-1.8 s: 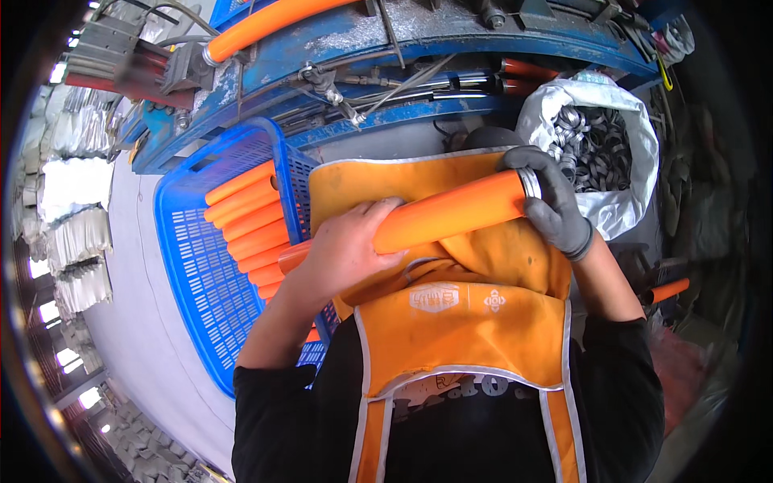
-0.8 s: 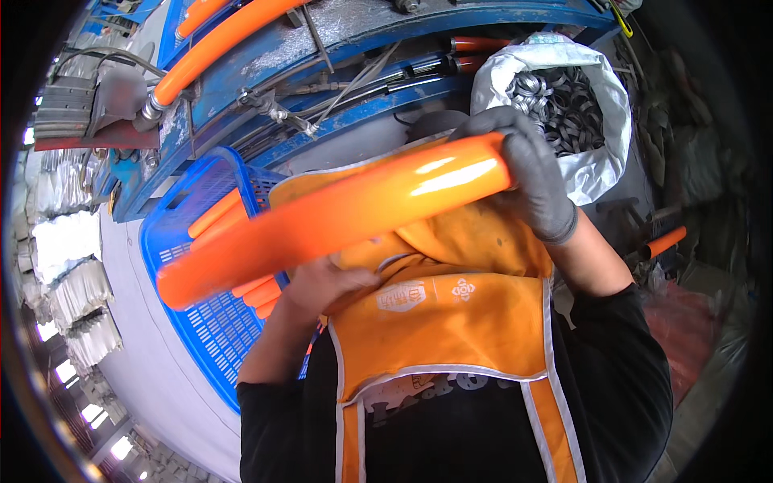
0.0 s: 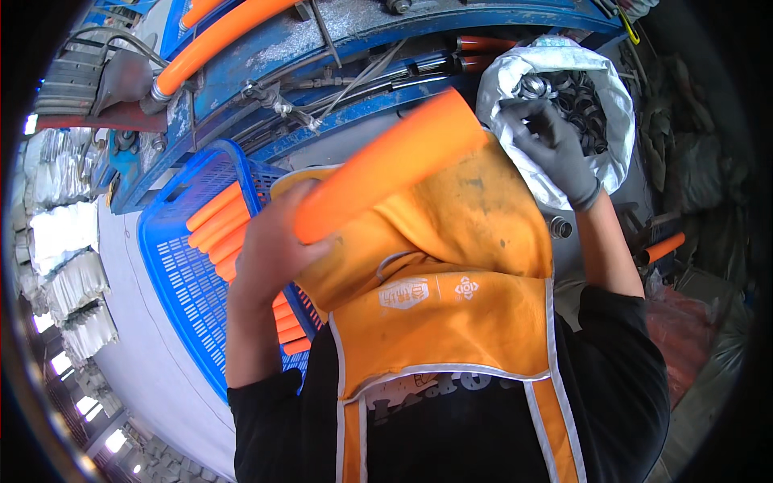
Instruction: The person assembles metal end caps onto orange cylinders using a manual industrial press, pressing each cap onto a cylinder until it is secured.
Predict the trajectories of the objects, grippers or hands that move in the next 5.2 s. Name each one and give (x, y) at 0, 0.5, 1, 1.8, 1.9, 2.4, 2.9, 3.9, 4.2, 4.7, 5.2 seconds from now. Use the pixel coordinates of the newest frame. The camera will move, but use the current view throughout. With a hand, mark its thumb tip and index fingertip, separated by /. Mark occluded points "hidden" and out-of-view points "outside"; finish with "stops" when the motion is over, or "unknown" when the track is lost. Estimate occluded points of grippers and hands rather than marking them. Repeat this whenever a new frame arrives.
orange cylinder: (368, 179) (384, 221) (384, 221) (297, 150) (285, 145) (220, 115) (219, 38) (232, 27) stops
orange cylinder: hidden hidden hidden hidden hidden hidden hidden (254, 256) (257, 252) (205, 244) (327, 181)
metal end cap: (314, 225) (263, 271) (268, 274) (194, 221) (191, 222) (146, 222) (134, 128) (160, 90) stops
metal end cap: (529, 123) (506, 164) (506, 168) (409, 92) (391, 83) (323, 24) outside outside outside outside hidden
metal end cap: hidden hidden hidden hidden hidden hidden hidden hidden hidden (564, 98) (493, 120)
left hand: (324, 228)/(310, 183) (361, 255)/(356, 211) (367, 248)/(361, 210) (278, 189)/(259, 151) (270, 185)/(250, 147) (213, 154)/(191, 121) (217, 59)/(206, 27) (243, 239)/(237, 248) (261, 231)/(276, 236) (225, 233)/(228, 222) (302, 230)/(276, 184)
right hand: (519, 135)/(517, 111) (499, 191)/(485, 140) (498, 165)/(479, 154) (521, 103)/(521, 94) (521, 100)/(522, 92) (530, 117)/(528, 109) (533, 138)/(532, 121) (537, 137)/(538, 124) (551, 134)/(554, 118) (576, 99)/(561, 84) (523, 112)/(496, 86)

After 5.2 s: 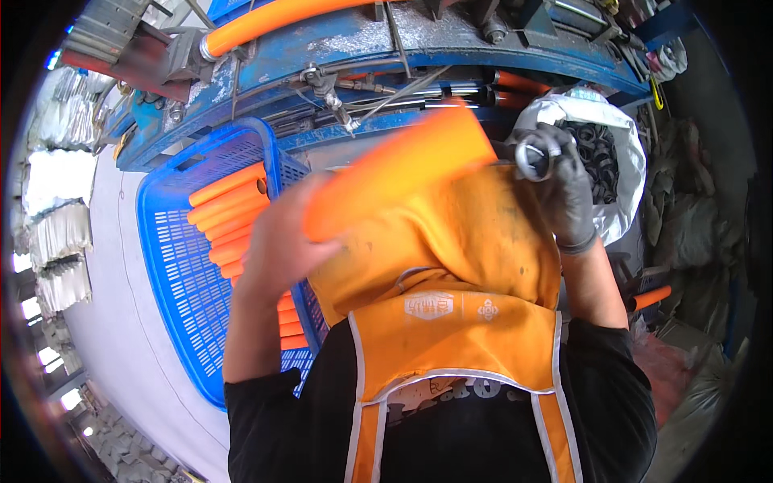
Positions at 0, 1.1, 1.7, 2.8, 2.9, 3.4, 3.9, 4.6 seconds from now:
orange cylinder: (374, 184) (410, 226) (362, 175) (419, 221) (418, 222) (418, 227) (416, 228) (371, 185)
metal end cap: (535, 158) hidden (490, 166) (306, 257) (292, 264) (292, 266) (293, 269) (245, 228)
metal end cap: hidden hidden hidden (527, 180) (527, 182) (524, 191) (510, 176) (485, 154)
left hand: (334, 228)/(319, 175) (400, 248)/(399, 210) (305, 180)/(365, 155) (397, 259)/(391, 206) (399, 259)/(393, 206) (407, 256)/(402, 211) (404, 254)/(402, 214) (354, 218)/(344, 168)
right hand: (565, 157)/(541, 128) (522, 182)/(504, 177) (551, 150)/(557, 147) (555, 186)/(544, 150) (556, 189)/(541, 154) (542, 192)/(526, 175) (541, 192)/(522, 185) (565, 129)/(562, 118)

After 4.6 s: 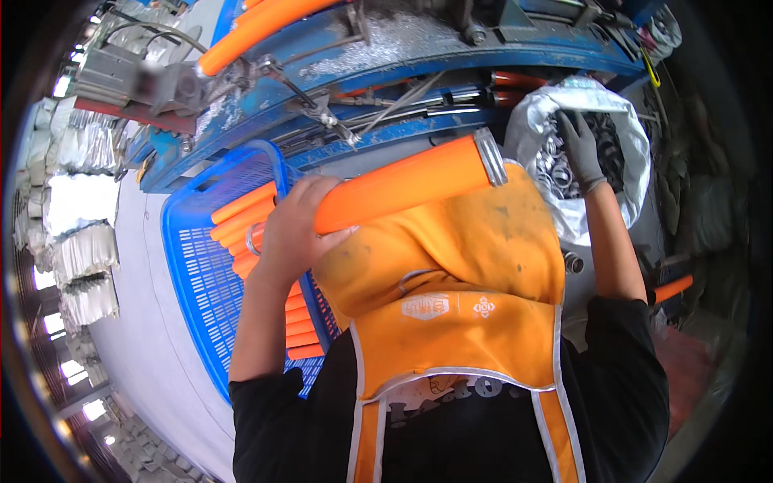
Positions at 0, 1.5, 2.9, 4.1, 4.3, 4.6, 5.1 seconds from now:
orange cylinder: (372, 196) (290, 37) stops
orange cylinder: hidden hidden (235, 201) (400, 239) (398, 237) (405, 239) (398, 233)
metal end cap: (254, 239) (205, 89) hidden (211, 84) stops
metal end cap: (490, 157) outside outside stops
left hand: (351, 227)/(338, 183) (301, 71)/(276, 31) (247, 197)/(264, 191) (389, 258)/(387, 221) (391, 258)/(387, 219) (393, 255)/(390, 218) (420, 272)/(425, 231)
right hand: (561, 123)/(557, 112) (553, 157)/(564, 136) (583, 149)/(582, 150) (501, 202)/(487, 185) (498, 195)/(484, 184) (495, 195)/(486, 186) (531, 171)/(505, 163)

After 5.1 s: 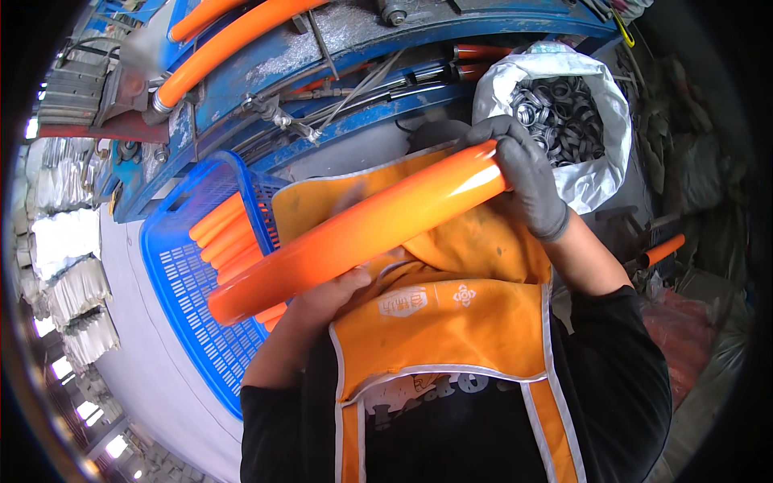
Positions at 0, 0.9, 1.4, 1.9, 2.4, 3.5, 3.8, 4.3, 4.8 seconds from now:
orange cylinder: (360, 232) (140, 165) (382, 221) (387, 227) (314, 174) (240, 39) (225, 41) stops
orange cylinder: hidden hidden hidden hidden hidden hidden hidden (253, 271) (209, 248)
metal end cap: hidden (257, 226) (261, 278) (272, 282) (213, 235) (161, 107) stops
metal end cap: hidden hidden (510, 160) (481, 144) (436, 121) outside outside stops
left hand: (392, 269)/(392, 223) (237, 203)/(211, 168) (365, 259)/(356, 204) (376, 255)/(367, 210) (306, 211)/(284, 164) (250, 55)/(227, 22) (200, 163)/(172, 165) (274, 236)/(289, 243) (236, 235)/(236, 226)
right hand: (499, 146)/(470, 139) (538, 114)/(530, 109) (517, 163)/(496, 132) (499, 161)/(480, 155) (511, 104)/(501, 99) (529, 136)/(539, 135) (535, 134)/(544, 132) (548, 148)/(559, 143) (567, 128)/(570, 130)

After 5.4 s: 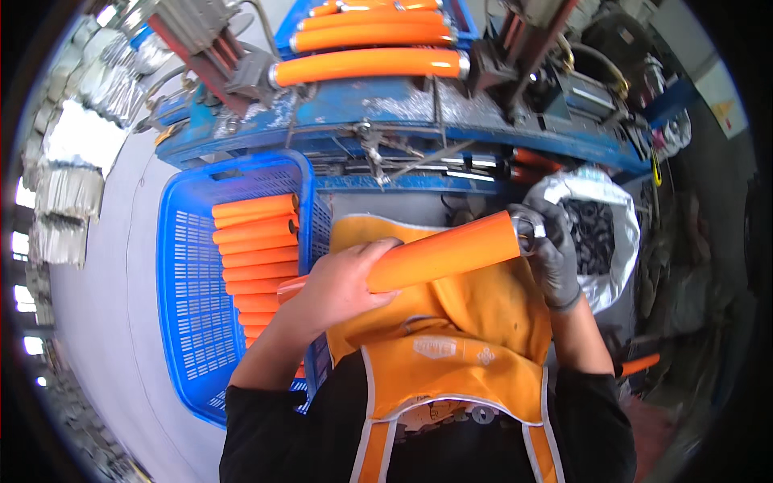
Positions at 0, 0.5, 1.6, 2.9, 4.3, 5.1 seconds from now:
orange cylinder: (405, 264) (422, 285) (266, 175) (431, 277) (371, 195) (301, 215)
metal end cap: (525, 229) (524, 265) (398, 197) (301, 286) (262, 209) (266, 271)
metal end cap: hidden hidden hidden (546, 259) (481, 188) (337, 159)
left hand: (393, 288)/(390, 240) (410, 303)/(416, 265) (331, 193)/(307, 140) (393, 300)/(400, 261) (345, 221)/(343, 178) (313, 230)/(286, 213)
right hand: (542, 240)/(533, 202) (519, 266)/(507, 249) (539, 262)/(545, 261) (525, 284)/(529, 230) (566, 223)/(565, 214) (494, 131)/(493, 106)

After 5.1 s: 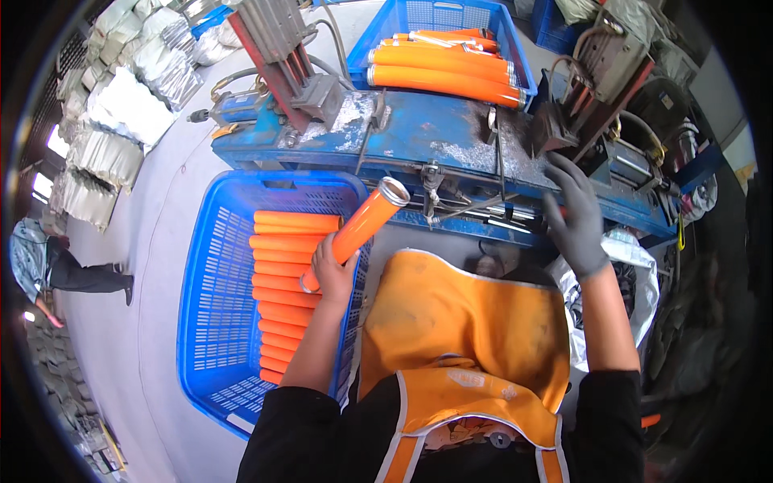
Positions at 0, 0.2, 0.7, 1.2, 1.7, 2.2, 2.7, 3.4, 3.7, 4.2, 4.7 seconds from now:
orange cylinder: (444, 82) (444, 82) (432, 61) hidden hidden hidden hidden hidden hidden hidden hidden
orange cylinder: (350, 238) (353, 234) (353, 255) (352, 279) (352, 271) (350, 272) (352, 239) (340, 240) (391, 203) (443, 108) (442, 104)
metal end cap: (371, 75) (371, 75) (379, 55) hidden hidden hidden hidden hidden hidden hidden hidden
metal end cap: (306, 284) (311, 291) (313, 285) hidden hidden hidden (314, 294) (299, 300) (283, 228) (336, 103) (346, 97)
metal end cap: (394, 191) (389, 180) (389, 225) (386, 274) (383, 267) (386, 261) (380, 191) (380, 183) (497, 188) (544, 124) (528, 122)
left hand: (359, 254)/(336, 232) (362, 255)/(333, 234) (363, 272)/(331, 251) (363, 290)/(333, 263) (364, 279)/(331, 260) (365, 282)/(331, 261) (364, 262)/(331, 241) (348, 257)/(324, 234) (384, 221)/(374, 184) (439, 124)/(445, 89) (430, 126)/(434, 87)
right hand: (549, 192)/(551, 168) (468, 119)/(464, 91) (440, 74)/(434, 47) (460, 57)/(473, 39) (455, 76)/(441, 59) (451, 66)/(450, 51) (459, 78)/(461, 74) (598, 294)/(598, 289) (576, 328)/(582, 324) (568, 325)/(572, 329) (568, 322)/(572, 324)

